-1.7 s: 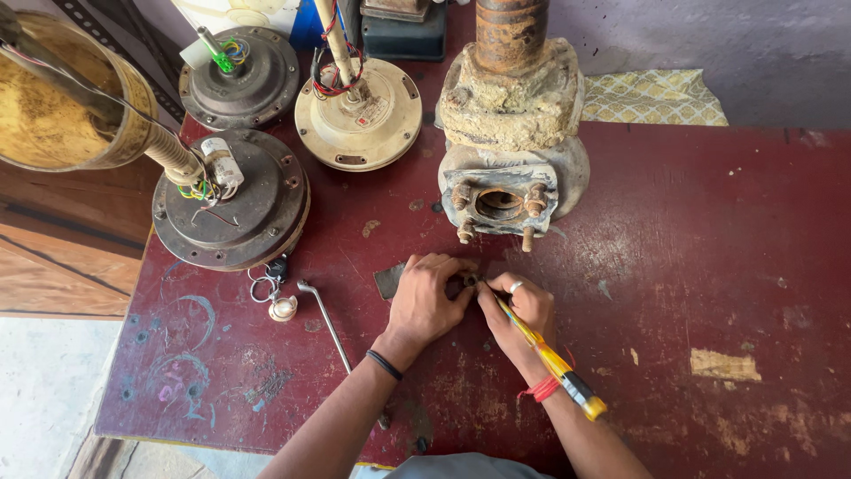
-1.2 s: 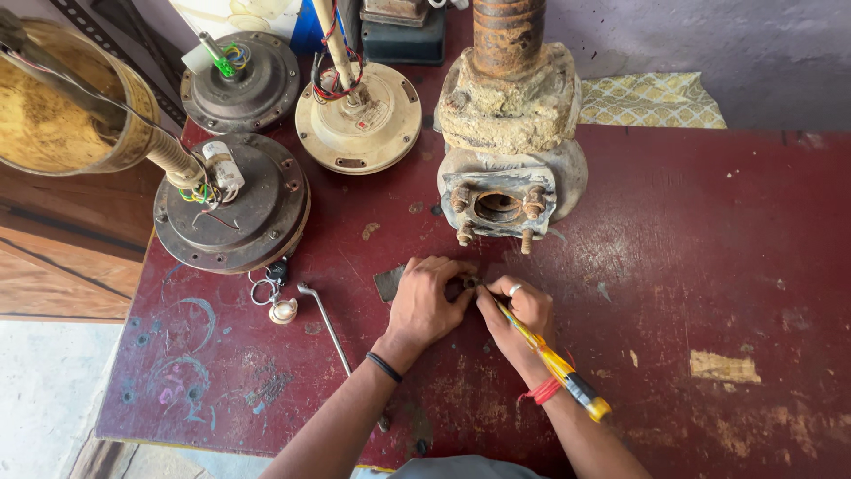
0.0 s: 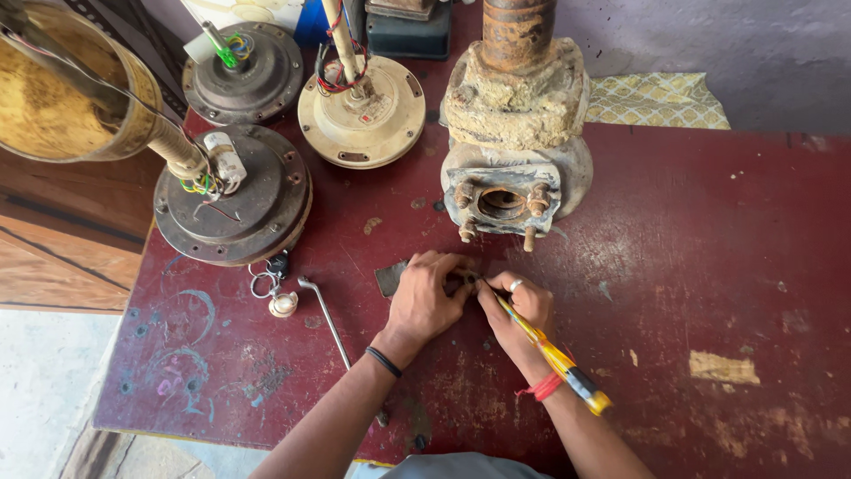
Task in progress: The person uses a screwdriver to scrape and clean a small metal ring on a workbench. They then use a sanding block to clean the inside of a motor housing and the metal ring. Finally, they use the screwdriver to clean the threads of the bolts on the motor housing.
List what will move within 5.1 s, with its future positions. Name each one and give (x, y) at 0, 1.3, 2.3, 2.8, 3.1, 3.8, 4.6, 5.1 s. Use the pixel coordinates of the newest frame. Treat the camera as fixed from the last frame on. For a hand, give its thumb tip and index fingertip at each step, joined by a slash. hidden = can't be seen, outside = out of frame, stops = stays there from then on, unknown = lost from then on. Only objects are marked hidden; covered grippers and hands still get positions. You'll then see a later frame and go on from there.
yellow and black screwdriver: (549, 353) (645, 311) (597, 317) (597, 317) (597, 317) (597, 317) (597, 290) (617, 288)
small metal ring (nut): (472, 278) hidden (487, 290) (496, 288) (494, 291) (486, 297) (478, 304) (476, 303)
left hand: (467, 287)/(469, 265) (432, 265)/(439, 270) (472, 279)/(492, 299) (501, 296)/(492, 278) (488, 294)/(496, 293) (482, 289)/(486, 295) (482, 287)/(477, 283) (403, 293)/(390, 267)
right hand: (481, 283)/(490, 288) (612, 331)/(607, 320) (482, 301)/(485, 279) (508, 298)/(496, 276) (506, 283)/(499, 303) (492, 313)/(489, 302) (605, 304)/(611, 296) (595, 291)/(595, 288)

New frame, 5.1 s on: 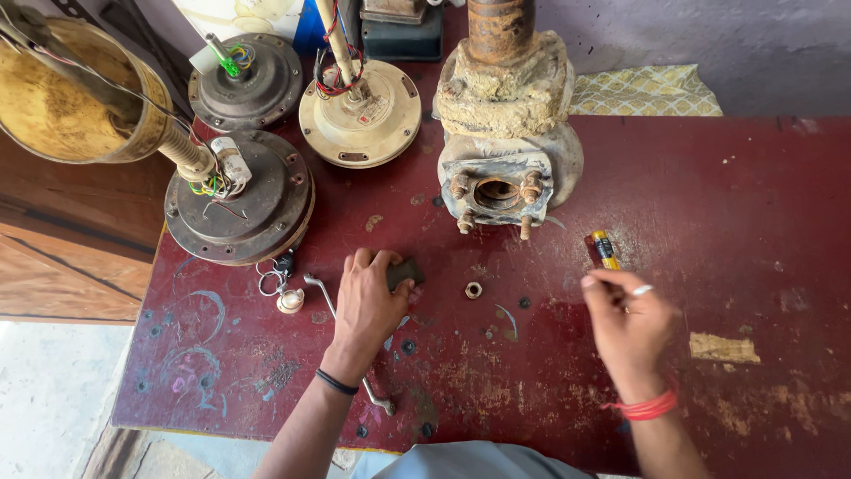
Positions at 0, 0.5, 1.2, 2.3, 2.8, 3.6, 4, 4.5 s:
yellow and black screwdriver: (614, 270) (630, 303) stops
dark folded sandpaper piece: (403, 274) (516, 289) (516, 288) (527, 231) (523, 230) (527, 227) (521, 226) (508, 237)
left hand: (406, 285)/(393, 259) (513, 290)/(509, 278) (506, 277)/(504, 269) (513, 216)/(507, 215) (495, 221)/(494, 218) (417, 216)/(415, 217) stops
right hand: (594, 276)/(595, 274) (513, 305)/(502, 276) (536, 286)/(535, 270) (556, 248)/(559, 236) (533, 224)/(524, 236) (541, 221)/(524, 224) (525, 217)/(510, 228) (519, 218)/(505, 237)

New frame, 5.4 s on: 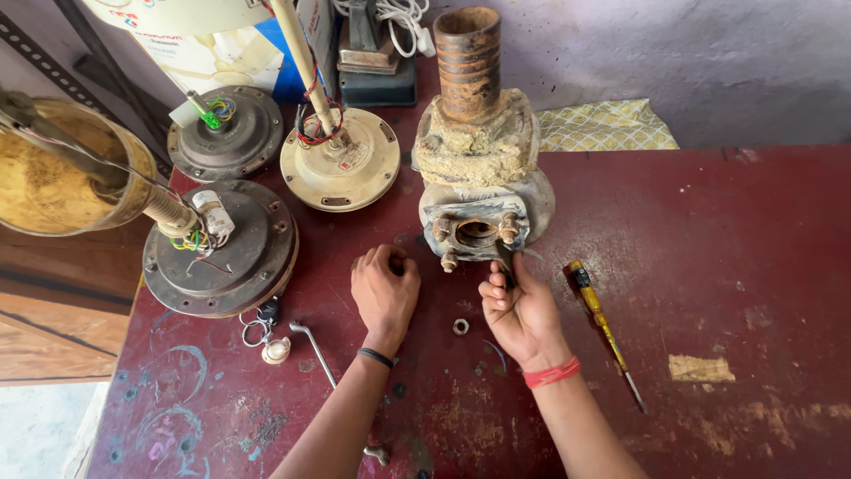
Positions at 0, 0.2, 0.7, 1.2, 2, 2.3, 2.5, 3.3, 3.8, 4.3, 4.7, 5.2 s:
dark folded sandpaper piece: (505, 262) (500, 269) (503, 264) (498, 265) (491, 266) (492, 264) (501, 272) (481, 261) (497, 266) (502, 269) (504, 268) (495, 262)
left hand: (404, 262)/(400, 261) (403, 263)/(400, 260) (406, 263)/(400, 261) (405, 261)/(401, 259) (493, 278)/(501, 289) (514, 261)/(517, 263) (497, 261)/(508, 261) (490, 259)/(496, 262) (493, 263)/(495, 264) (498, 268)/(495, 263) (496, 271)/(495, 266) (496, 266)/(494, 271)
right hand: (516, 254)/(496, 268) (510, 256)/(495, 267) (509, 254)/(496, 265) (505, 248)/(489, 261) (518, 264)/(510, 271) (520, 266)/(514, 265) (520, 278)/(514, 262) (501, 264)/(502, 270) (504, 258)/(495, 258) (514, 255)/(504, 252) (514, 253)/(508, 259) (513, 258)/(505, 264)

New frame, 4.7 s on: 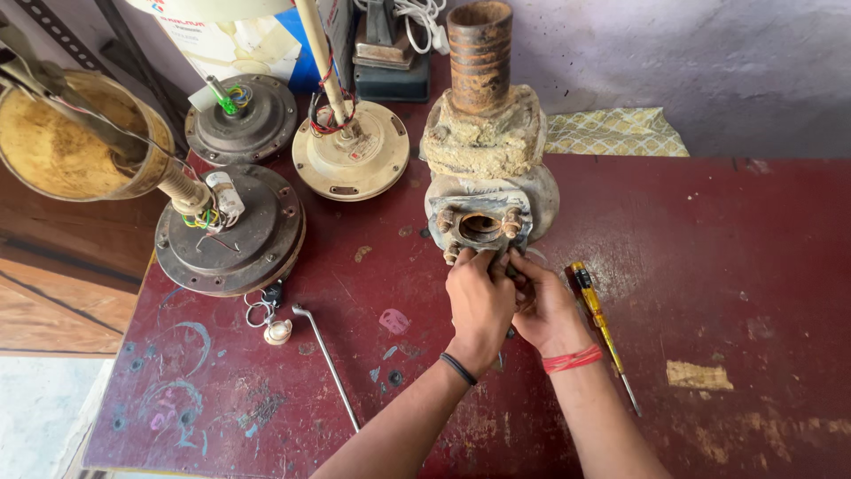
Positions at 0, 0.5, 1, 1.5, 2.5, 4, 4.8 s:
dark folded sandpaper piece: (501, 262) (493, 255) (499, 260) (499, 257) (512, 248) (499, 261) (497, 256)
left hand: (493, 265)/(493, 260) (494, 260)/(492, 265) (494, 241)/(518, 255) (497, 244)/(513, 259) (503, 268)/(495, 269) (500, 244)/(511, 264) (498, 247)/(508, 267)
right hand: (511, 247)/(505, 253) (511, 252)/(503, 258) (534, 250)/(532, 268) (530, 292)/(530, 304) (520, 297)/(521, 309) (516, 291)/(517, 300) (509, 297)/(515, 309)

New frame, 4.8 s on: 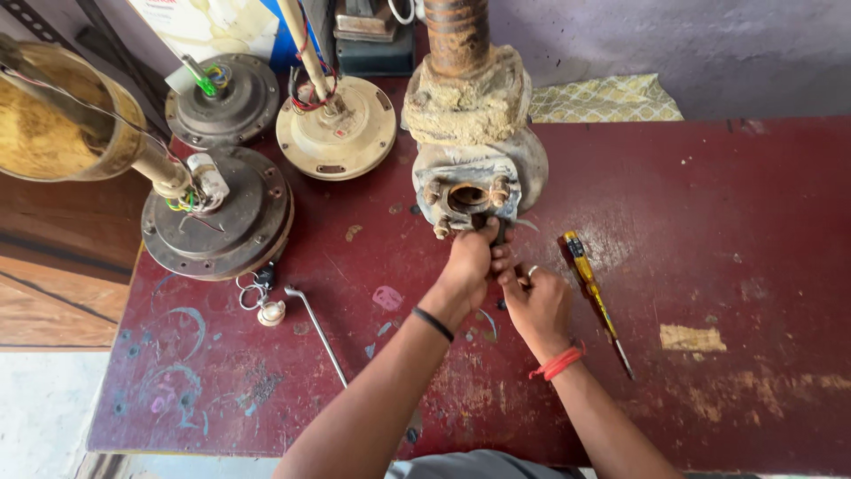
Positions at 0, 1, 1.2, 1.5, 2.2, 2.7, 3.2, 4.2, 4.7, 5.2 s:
left hand: (494, 222)/(504, 241) (490, 223)/(505, 239) (487, 224)/(506, 237) (487, 230)/(504, 238) (486, 225)/(504, 241) (485, 227)/(496, 254) (483, 227)/(483, 228) stops
right hand: (505, 272)/(512, 283) (510, 272)/(513, 277) (507, 274)/(514, 284) (507, 274)/(515, 286) (512, 269)/(515, 285) (522, 237)/(509, 256) (500, 223)/(498, 232) (497, 228)/(492, 226) (495, 229)/(492, 230) (499, 221)/(497, 231)

